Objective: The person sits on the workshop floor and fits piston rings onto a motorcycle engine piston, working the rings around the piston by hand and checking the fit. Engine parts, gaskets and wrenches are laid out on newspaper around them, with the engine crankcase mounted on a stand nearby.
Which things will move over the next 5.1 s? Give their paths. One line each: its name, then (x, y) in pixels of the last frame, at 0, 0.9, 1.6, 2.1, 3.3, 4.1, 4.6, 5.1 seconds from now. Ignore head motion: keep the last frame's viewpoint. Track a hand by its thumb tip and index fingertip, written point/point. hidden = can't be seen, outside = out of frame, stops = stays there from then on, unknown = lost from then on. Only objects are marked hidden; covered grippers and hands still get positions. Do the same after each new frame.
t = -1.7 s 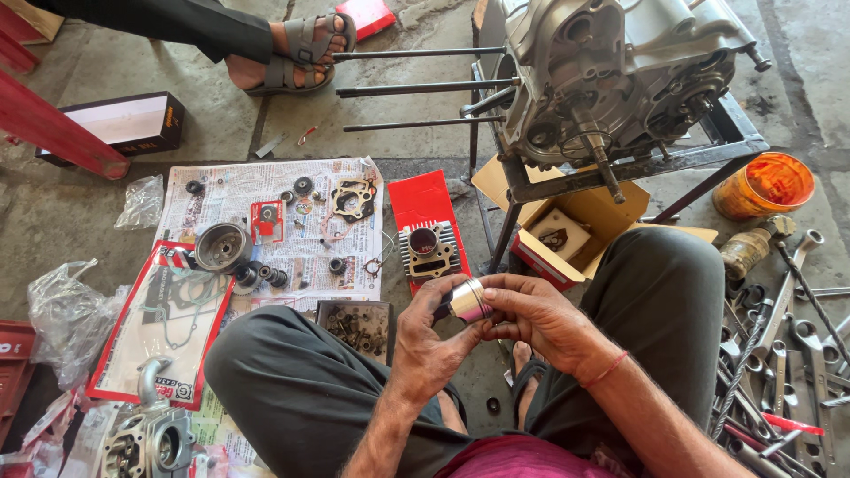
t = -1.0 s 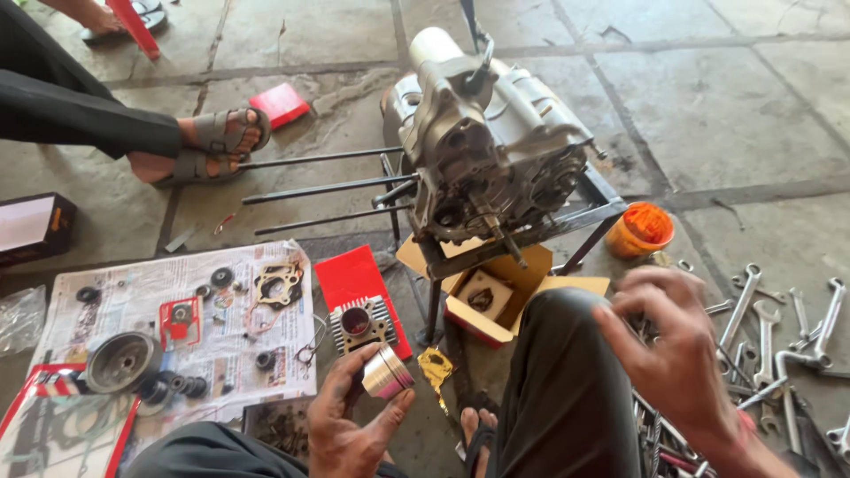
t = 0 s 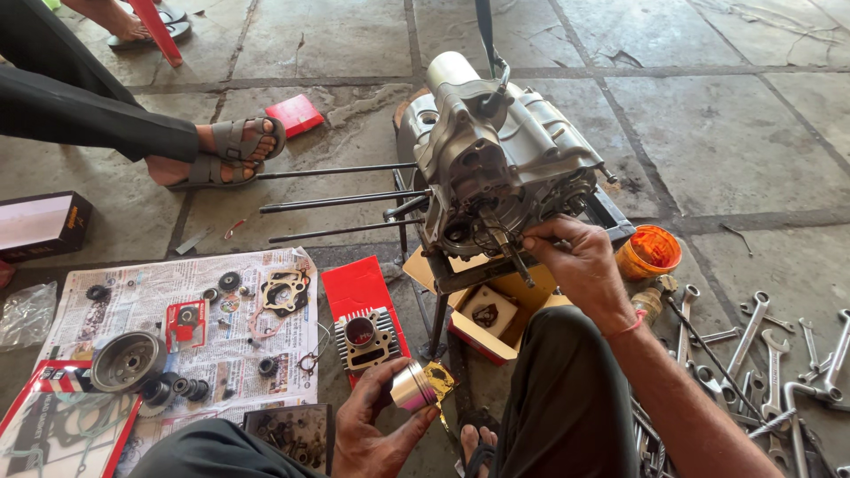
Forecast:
silver engine piston: (413, 388) (433, 421) (408, 418) (408, 395) (415, 405) stops
thin metal piston ring: (505, 243) (468, 379) (482, 341) (469, 348) (472, 340) (463, 346) (462, 345) (469, 342)
left hand: (432, 412)/(408, 362) (425, 464)/(440, 377) (419, 448)/(416, 381) (427, 427)/(409, 370) (434, 442)/(421, 380) stops
right hand: (528, 244)/(524, 235) (485, 403)/(481, 371) (475, 373)/(475, 296) (467, 376)/(452, 325) (472, 369)/(479, 287) stops

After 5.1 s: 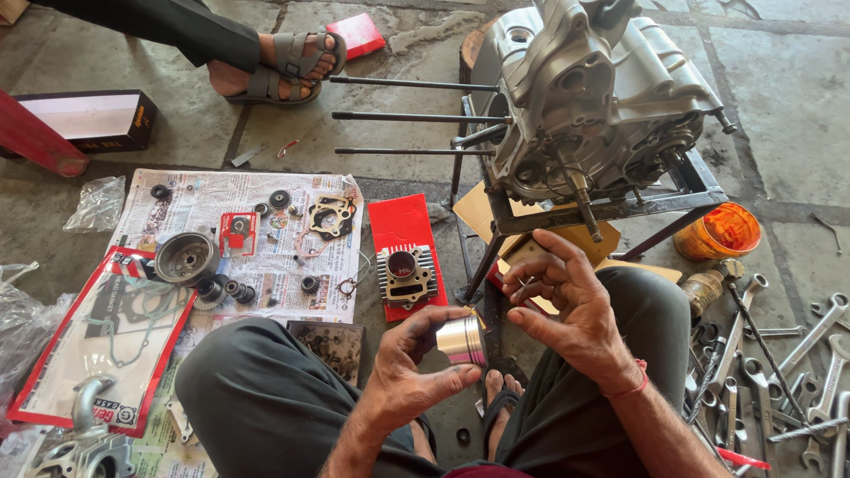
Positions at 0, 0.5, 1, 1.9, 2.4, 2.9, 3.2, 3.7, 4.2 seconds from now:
silver engine piston: (461, 341) (460, 340) (461, 341) (460, 341) (460, 341) (469, 350) (469, 350) (467, 350) (355, 320)
thin metal piston ring: (522, 289) (518, 287) (518, 288) (514, 289) (512, 288) (515, 319) (530, 302) hidden hidden
left hand: (476, 378)/(468, 318) (475, 377)/(466, 317) (476, 377)/(466, 317) (476, 377)/(468, 318) (476, 377)/(468, 318) (471, 383)/(478, 318) (472, 383)/(479, 319) (471, 382)/(476, 323) (362, 362)/(360, 287)
right hand: (515, 317)/(536, 232) (514, 315)/(539, 231) (515, 320)/(538, 230) (513, 316)/(527, 239) (512, 318)/(525, 240) (532, 348)/(494, 266) (530, 332)/(506, 262) (526, 326)/(512, 260) (520, 300)/(505, 273)

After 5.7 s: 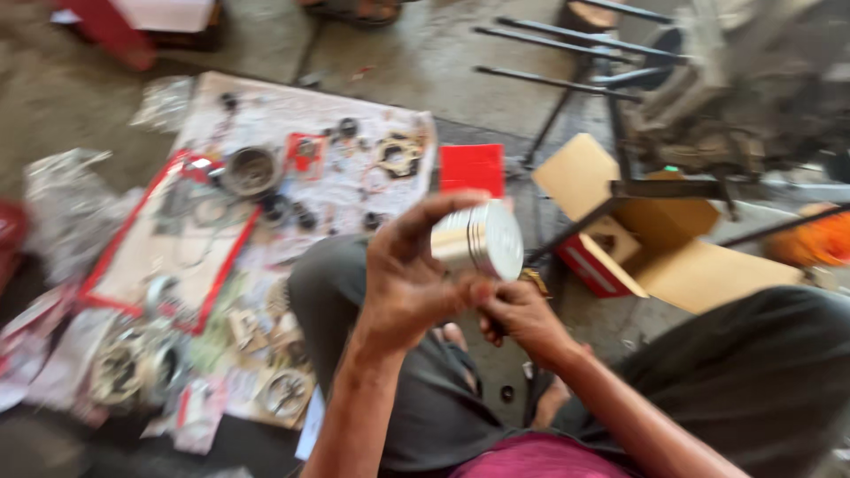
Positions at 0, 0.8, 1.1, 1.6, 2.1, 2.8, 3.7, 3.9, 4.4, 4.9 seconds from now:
silver engine piston: (475, 242) (246, 179) (263, 181) (283, 163) (273, 185) (497, 283) (526, 282) (524, 286) (548, 306) (552, 310)
thin metal piston ring: hidden hidden hidden hidden (356, 293) (548, 260) (603, 270) (605, 272) (590, 272) (584, 275)
left hand: (485, 288)/(474, 206) (271, 223)/(232, 140) (285, 225)/(247, 136) (308, 207)/(271, 117) (295, 226)/(256, 145) (500, 324)/(497, 245) (531, 313)/(529, 252) (532, 319)/(526, 258) (554, 342)/(554, 281) (560, 344)/(561, 284)
right hand: (475, 293)/(470, 303) (342, 373)/(321, 304) (350, 419)/(322, 329) (326, 304)/(310, 270) (381, 226)/(361, 210) (566, 238)/(564, 244) (597, 301)/(605, 244) (594, 302)/(604, 249) (588, 294)/(591, 244) (585, 290)/(591, 246)

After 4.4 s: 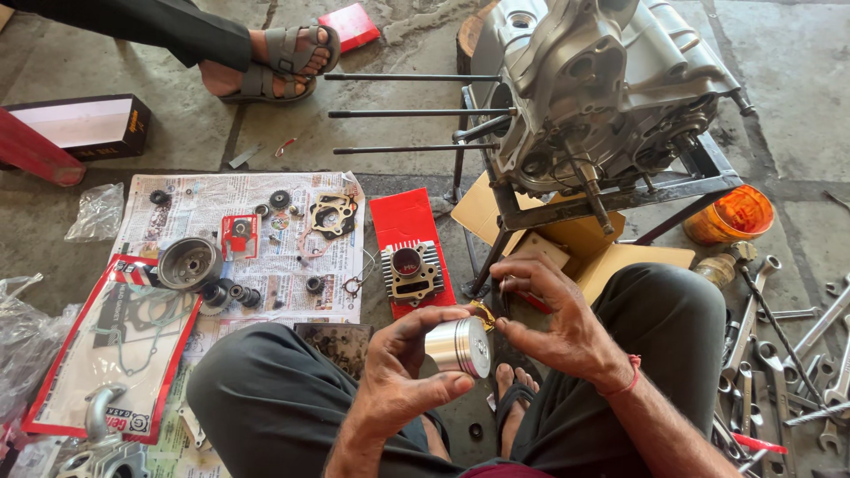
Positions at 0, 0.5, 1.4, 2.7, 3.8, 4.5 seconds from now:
silver engine piston: (458, 347) (462, 350) (479, 358) (470, 357) (465, 325) (467, 324)
thin metal piston ring: (502, 300) (498, 303) (490, 310) (495, 301) (500, 278) (497, 287)
left hand: (466, 383)/(464, 319) (471, 384)/(470, 320) (488, 400)/(487, 326) (478, 397)/(476, 324) (487, 356)/(462, 301) (491, 354)/(464, 300)
right hand: (503, 322)/(493, 274) (502, 319)/(494, 276) (490, 339)/(484, 288) (511, 279)/(488, 269) (520, 277)/(514, 274) (517, 283)/(517, 278)

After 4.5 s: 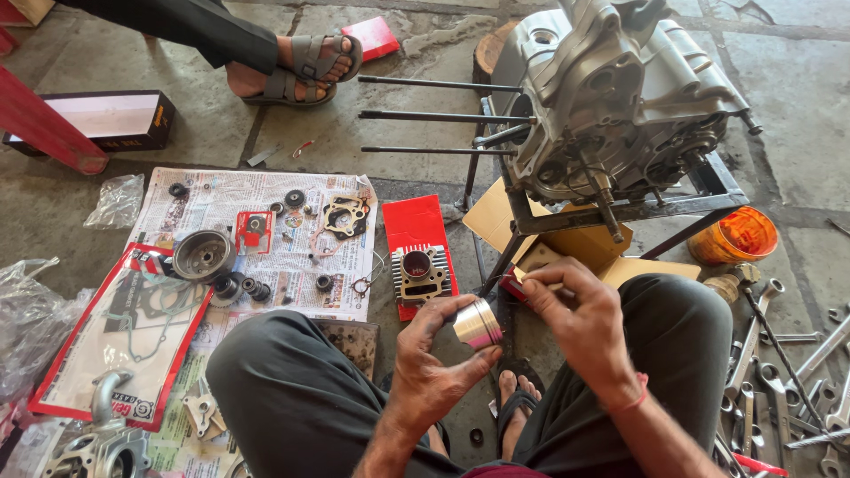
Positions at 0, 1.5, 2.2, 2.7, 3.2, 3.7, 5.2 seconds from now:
silver engine piston: (477, 324) (482, 334) (482, 322) (481, 322) (477, 318) (448, 300) (455, 298)
thin metal piston ring: (506, 291) (503, 328) (492, 317) (490, 317) (483, 311) (455, 291) (459, 289)
left hand: (499, 355)/(475, 301) (494, 365)/(485, 307) (496, 341)/(461, 300) (495, 340)/(466, 303) (491, 336)/(472, 302) (464, 308)/(446, 282) (441, 295)/(453, 293)
right hand: (527, 287)/(526, 282) (505, 334)/(496, 303) (510, 330)/(507, 318) (506, 331)/(502, 318) (497, 337)/(493, 317) (481, 344)/(477, 318) (475, 321)/(474, 304)

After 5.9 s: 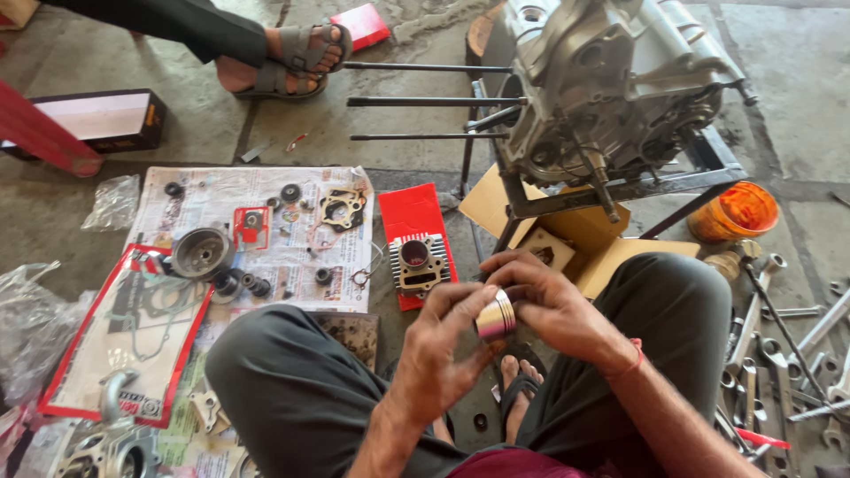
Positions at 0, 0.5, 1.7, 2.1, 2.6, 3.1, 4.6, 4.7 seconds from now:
silver engine piston: (493, 316) (479, 305) (496, 332) (502, 334) (497, 326) (493, 315) (476, 312) (479, 313)
thin metal piston ring: (505, 312) (488, 299) hidden hidden (508, 322) (505, 310) hidden hidden
left hand: (497, 344)/(481, 283) (487, 333)/(439, 267) (504, 350)/(485, 296) (509, 354)/(491, 291) (511, 354)/(464, 281) (510, 348)/(486, 285) (490, 336)/(474, 291) (492, 337)/(476, 290)
right hand: (513, 311)/(487, 293) (533, 311)/(516, 291) (507, 302)/(499, 294) (522, 306)/(508, 300) (526, 322)/(506, 284) (506, 327)/(488, 292) (614, 171)/(616, 160) (616, 173)/(616, 163)

